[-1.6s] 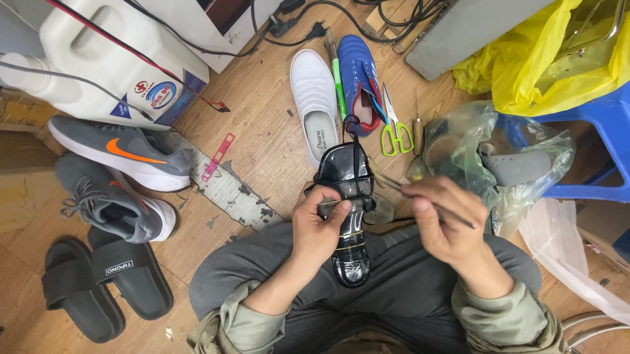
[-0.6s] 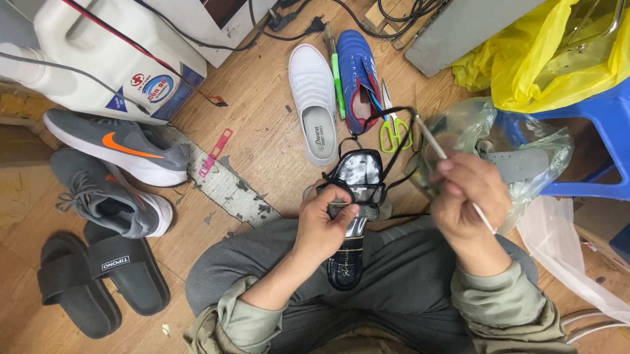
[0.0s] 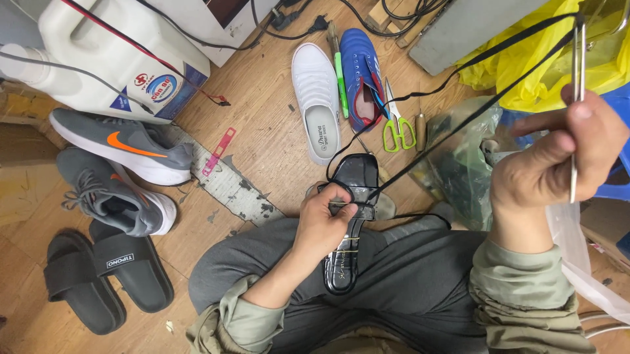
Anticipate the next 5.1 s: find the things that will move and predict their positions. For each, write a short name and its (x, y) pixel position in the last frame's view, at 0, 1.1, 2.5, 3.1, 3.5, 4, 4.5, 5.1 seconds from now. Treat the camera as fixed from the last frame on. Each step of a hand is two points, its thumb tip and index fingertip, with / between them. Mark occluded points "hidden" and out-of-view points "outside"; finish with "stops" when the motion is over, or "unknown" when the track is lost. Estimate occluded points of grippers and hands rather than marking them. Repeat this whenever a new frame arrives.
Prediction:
glossy black strappy sandal: (348, 220) (347, 201) (356, 215) (358, 217) (355, 212) (352, 208) (349, 204) (349, 201)
metal tweezers: (577, 110) (416, 202) (401, 186) (404, 182) (400, 191) (394, 199) (394, 205) (450, 217)
left hand: (352, 209)/(348, 204) (345, 192)/(337, 191) (357, 201)/(349, 200) (361, 208)/(354, 197) (345, 209)/(352, 188) (332, 186)/(346, 178) (346, 203)/(339, 181) (346, 205)/(340, 182)
right hand: (559, 139)/(568, 104) (411, 192)/(394, 189) (416, 177)/(394, 184) (408, 176)/(392, 184) (408, 184)/(390, 192) (402, 195)/(384, 202) (397, 208)/(376, 211) (445, 224)/(414, 210)

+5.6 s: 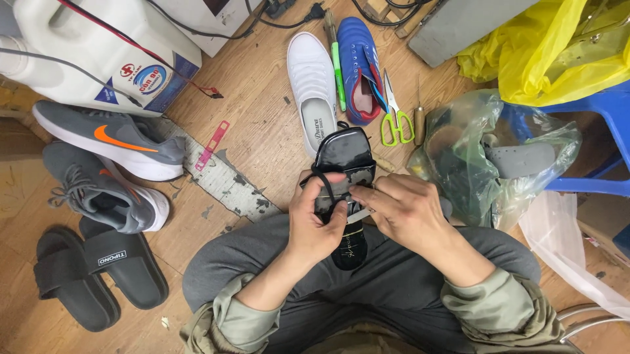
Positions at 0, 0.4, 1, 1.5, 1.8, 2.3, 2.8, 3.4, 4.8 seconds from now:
metal tweezers: (394, 205) (391, 203) (446, 208) (413, 213) (406, 211) (405, 205) (418, 207) (406, 213) (396, 186)
right hand: (362, 193)/(354, 190) (362, 190)/(359, 189) (436, 211)/(408, 182) (418, 231)/(391, 210) (410, 224)/(384, 212) (416, 208)/(391, 203) (431, 211)/(404, 205) (415, 224)/(391, 213) (409, 175)/(398, 177)

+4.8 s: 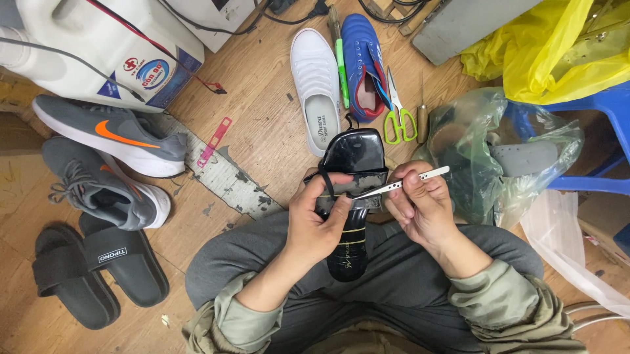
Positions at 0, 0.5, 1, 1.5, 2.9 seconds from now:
metal tweezers: (399, 184) (399, 186) (397, 192) (396, 214) (395, 190)
right hand: (412, 173)/(401, 175) (410, 177)/(399, 179) (404, 186)/(393, 187) (398, 212)/(384, 211) (411, 177)/(391, 184)

